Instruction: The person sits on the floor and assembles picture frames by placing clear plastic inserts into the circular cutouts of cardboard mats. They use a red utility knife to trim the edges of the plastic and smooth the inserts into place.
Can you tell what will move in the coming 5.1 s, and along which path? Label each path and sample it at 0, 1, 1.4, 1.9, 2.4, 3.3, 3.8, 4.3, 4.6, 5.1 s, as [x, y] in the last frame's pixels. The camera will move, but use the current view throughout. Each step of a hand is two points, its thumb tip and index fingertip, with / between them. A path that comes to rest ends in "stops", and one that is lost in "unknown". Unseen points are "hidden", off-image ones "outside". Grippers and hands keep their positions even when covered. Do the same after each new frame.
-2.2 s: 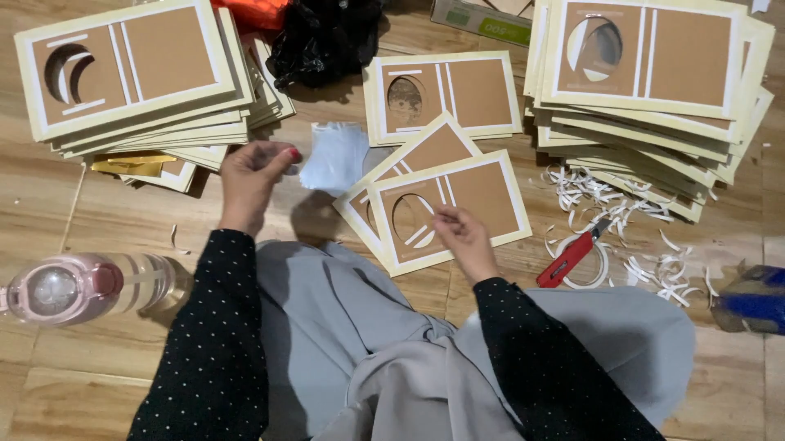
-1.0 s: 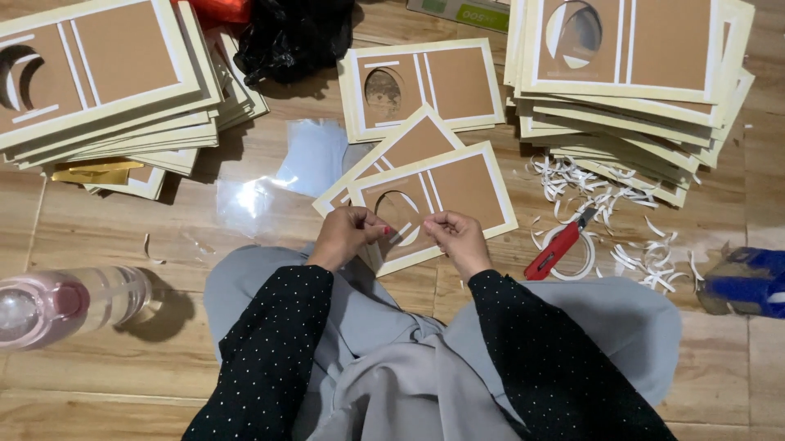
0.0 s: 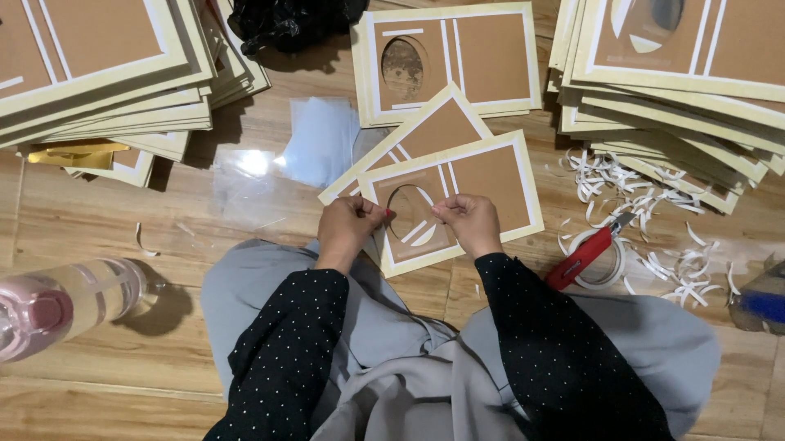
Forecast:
clear plastic insert: [411, 229] [413, 227] [412, 228] [411, 227] [412, 227] [412, 228] [413, 228] [411, 233] [410, 239] [399, 267]
left hand: [384, 213]/[382, 217] [388, 211]/[380, 218] [388, 211]/[379, 220] [388, 211]/[379, 221] [389, 211]/[377, 222] [388, 211]/[379, 221] [388, 213]/[381, 222] [388, 228]/[385, 231] [387, 233]/[386, 238] [377, 244]/[388, 237]
right hand: [436, 210]/[435, 206] [438, 209]/[439, 207] [437, 210]/[437, 207] [437, 210]/[439, 206] [440, 211]/[440, 207] [439, 211]/[438, 207] [439, 210]/[437, 206] [437, 214]/[437, 210] [434, 219]/[431, 217] [420, 297]/[426, 295]

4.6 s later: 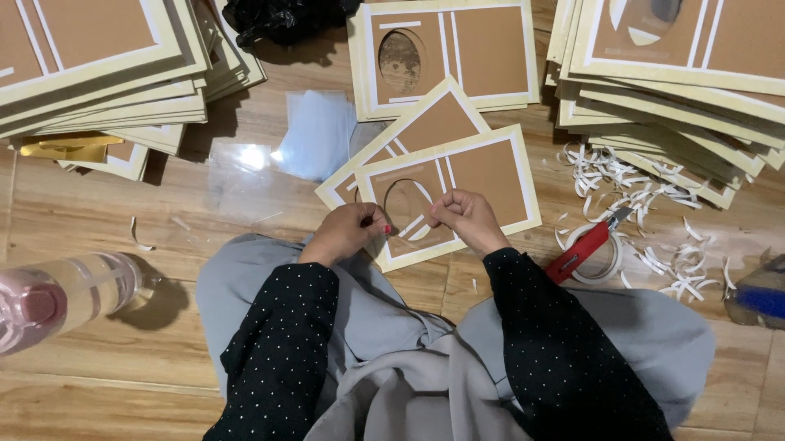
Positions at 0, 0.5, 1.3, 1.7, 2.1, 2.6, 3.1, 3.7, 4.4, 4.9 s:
clear plastic insert: [407, 233] [396, 261] [391, 281] [390, 281] [391, 283] [390, 283] [391, 284] [401, 247] [392, 267] [389, 266]
thin transparent protective film: hidden hidden [375, 258] [374, 259] [374, 259] [375, 260] [374, 261] [368, 238] [361, 247] [348, 238]
left hand: [384, 227]/[383, 232] [375, 238]/[386, 231] [373, 230]/[389, 221] [375, 229]/[390, 220] [375, 229]/[390, 221] [375, 229]/[390, 222] [375, 231]/[389, 222] [367, 196]/[358, 204] [356, 250]/[349, 251] [345, 251]/[340, 236]
right hand: [431, 212]/[428, 210] [417, 291]/[423, 288] [406, 313]/[414, 312] [407, 313]/[414, 313] [403, 315]/[416, 316] [408, 316]/[415, 316] [406, 318]/[413, 316] [427, 248]/[427, 248] [422, 271]/[403, 264] [416, 271]/[398, 260]

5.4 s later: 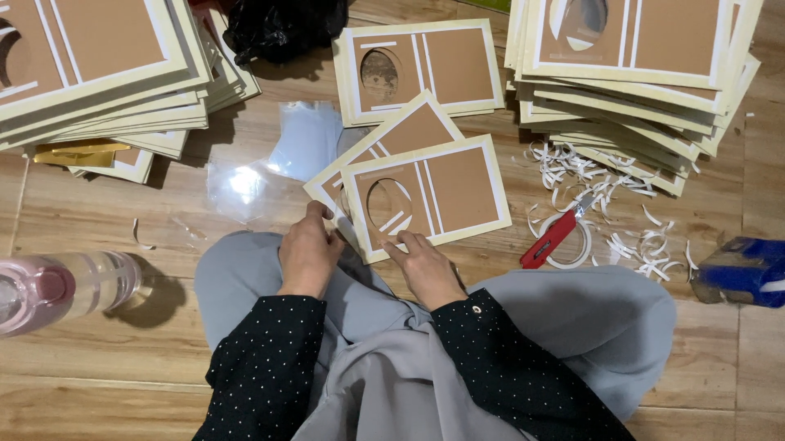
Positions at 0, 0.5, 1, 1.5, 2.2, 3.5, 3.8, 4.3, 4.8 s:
clear plastic insert: [379, 255] [378, 252] [363, 256] [384, 248] [399, 211] [414, 213] [412, 218] [404, 221] [398, 217]
thin transparent protective film: [339, 222] [262, 199] [265, 199] [257, 197] [241, 191] stops
left hand: [331, 236]/[328, 220] [268, 217]/[258, 195] [270, 217]/[263, 197] [270, 212]/[252, 186] [395, 202]/[386, 161] [393, 216]/[386, 214] [398, 218]/[393, 216] [391, 212]/[387, 211] [386, 211]/[383, 211]
right hand: [401, 261]/[386, 251] [403, 261]/[386, 246] [386, 258]/[371, 248] [391, 270]/[391, 251] [407, 195]/[402, 187] [444, 201]/[443, 183] [436, 200]/[437, 198] [425, 197]/[423, 193] [419, 199]/[419, 199]

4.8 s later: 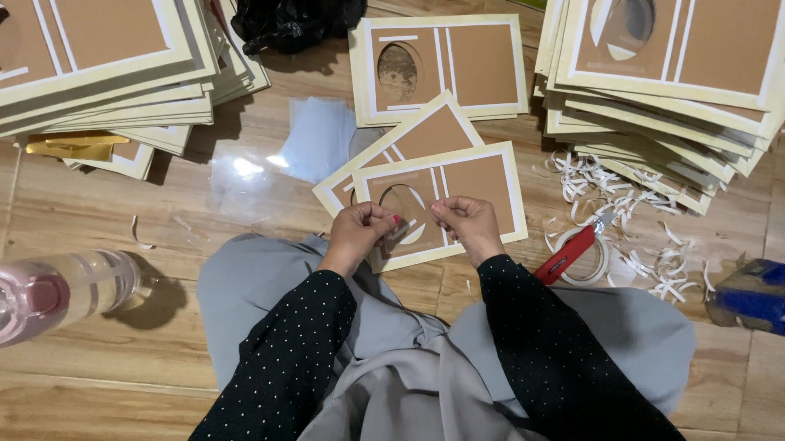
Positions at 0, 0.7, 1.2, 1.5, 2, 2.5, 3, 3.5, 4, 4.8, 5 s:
left hand: [396, 219]/[393, 218] [358, 210]/[362, 208] [358, 211]/[363, 209] [358, 210]/[363, 209] [359, 211]/[363, 209] [360, 212]/[364, 210] [360, 211]/[364, 209] [362, 212]/[366, 210] [360, 212]/[364, 209] [367, 218]/[365, 211] [366, 219]/[364, 211]

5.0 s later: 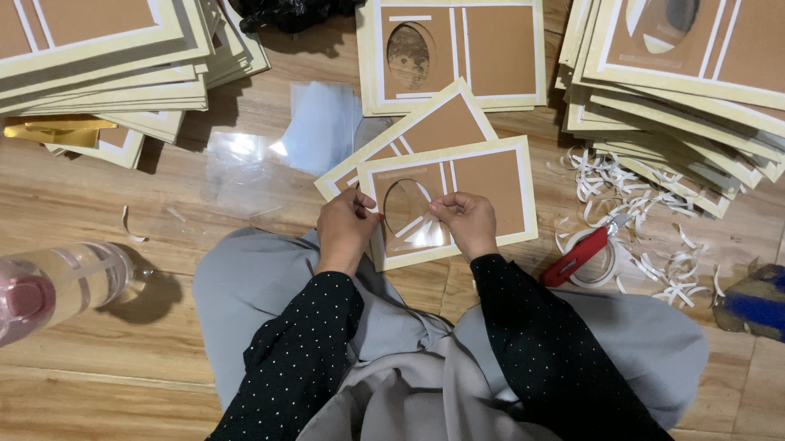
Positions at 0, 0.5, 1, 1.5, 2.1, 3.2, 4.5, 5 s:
brown cardboard mat with oval cutout: [448, 202] [448, 202] [448, 202] [448, 202] [448, 202] [448, 202] [437, 191] [451, 188]
clear plastic insert: [410, 213] [409, 213] [410, 213] [410, 212] [414, 213] [427, 233] stops
left hand: [373, 218]/[371, 209] [374, 218]/[371, 209] [379, 217]/[371, 209] [380, 216]/[372, 209] [378, 209]/[374, 204] [409, 284]/[380, 220] [366, 220]/[374, 209] [396, 242]/[373, 202]
right hand: [432, 208]/[431, 204] [432, 207]/[433, 202] [432, 209]/[434, 205] [435, 207]/[439, 208] [443, 204]/[446, 205] [430, 259]/[472, 217] [496, 237]/[526, 234] [480, 236]/[483, 239]

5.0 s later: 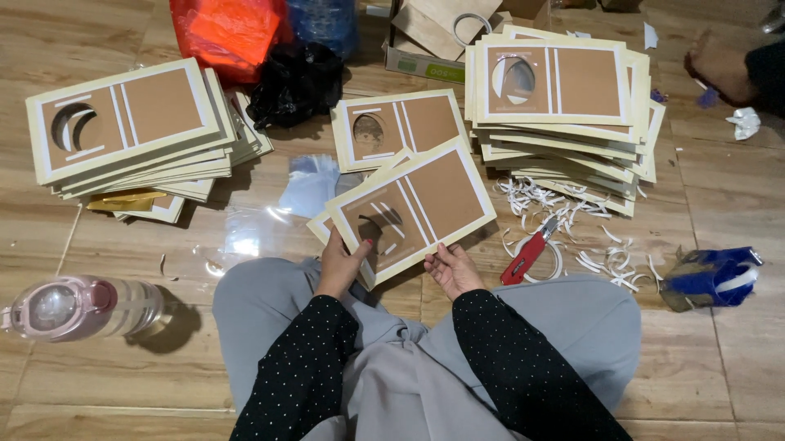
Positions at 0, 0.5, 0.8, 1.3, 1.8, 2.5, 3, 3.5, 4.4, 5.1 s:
brown cardboard mat with oval cutout: [411, 212] [418, 209] [420, 199] [418, 202] [444, 162] [553, 82] stops
brown cardboard mat with oval cutout: [378, 173] [378, 173] [378, 173] [378, 173] [378, 173] [396, 198] [391, 202] [394, 205] [398, 212] [394, 212]
red utility knife: [527, 255] [527, 255] [527, 255] [527, 255] [527, 255] [527, 255] [527, 255] [527, 255] [557, 232] [451, 277]
left hand: [368, 243]/[350, 220] [380, 272]/[372, 245] [384, 256]/[380, 251] [386, 252]/[380, 251] [381, 245]/[384, 235] [367, 254]/[333, 213] [360, 261]/[335, 210] [361, 263]/[342, 210] [370, 277]/[334, 218] [358, 275]/[339, 213]
right hand: [438, 243]/[442, 247] [439, 242]/[439, 241] [442, 237]/[445, 233] [441, 239]/[445, 232] [470, 207]/[471, 200] [434, 223]/[426, 217] [400, 247]/[394, 242] [413, 241]/[405, 238] [554, 227]/[570, 235] [386, 268]/[374, 258]

